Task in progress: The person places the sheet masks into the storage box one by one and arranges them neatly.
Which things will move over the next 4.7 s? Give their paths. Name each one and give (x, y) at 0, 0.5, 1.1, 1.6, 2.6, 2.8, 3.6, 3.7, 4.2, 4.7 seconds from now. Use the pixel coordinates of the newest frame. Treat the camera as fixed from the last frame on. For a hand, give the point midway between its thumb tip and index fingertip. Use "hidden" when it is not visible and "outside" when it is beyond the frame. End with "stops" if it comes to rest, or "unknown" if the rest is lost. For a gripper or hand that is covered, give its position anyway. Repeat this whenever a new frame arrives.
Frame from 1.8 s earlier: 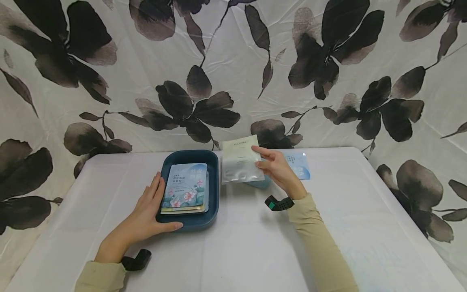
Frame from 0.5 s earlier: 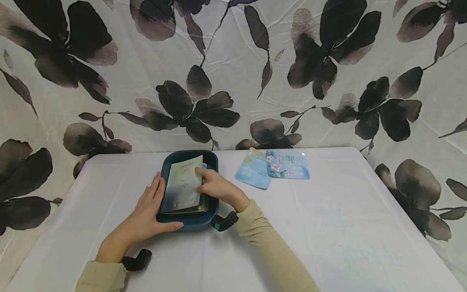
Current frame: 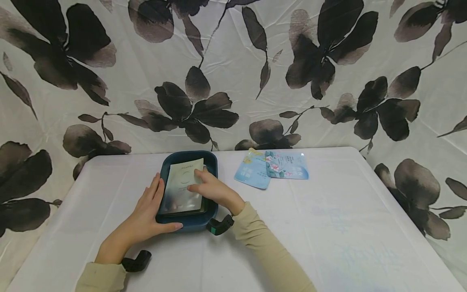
blue sheet mask packet with pink flowers: (286, 165) (286, 165) (286, 165) (286, 165) (286, 175) (286, 180) (286, 188) (286, 188) (287, 195) (289, 199)
right hand: (184, 177) (188, 170) (239, 151) (275, 147) (275, 172) (275, 174) (277, 185) (277, 184) (276, 183) (281, 186)

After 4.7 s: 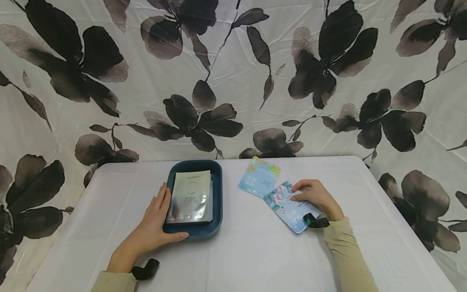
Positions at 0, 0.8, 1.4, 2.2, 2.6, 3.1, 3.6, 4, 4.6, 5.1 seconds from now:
blue sheet mask packet with pink flowers: (292, 207) (275, 205) (257, 197) (210, 192) (194, 194) (187, 196) stops
right hand: (284, 194) (270, 193) (257, 189) (216, 182) (199, 185) (188, 187) (201, 171) (237, 159) (260, 165) (251, 175)

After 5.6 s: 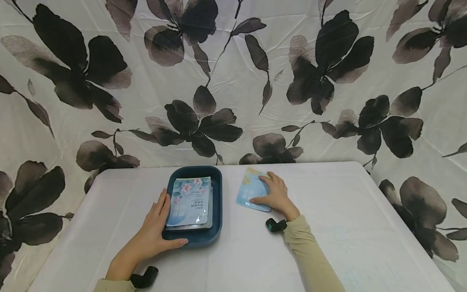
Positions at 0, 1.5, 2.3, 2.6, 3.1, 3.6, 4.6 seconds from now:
light blue sheet mask packet with yellow-green top: (255, 189) (258, 190) (257, 186) (255, 185) (254, 179) (240, 179) (200, 192)
right hand: (248, 187) (261, 179) (262, 178) (261, 176) (260, 171) (250, 173) (207, 179)

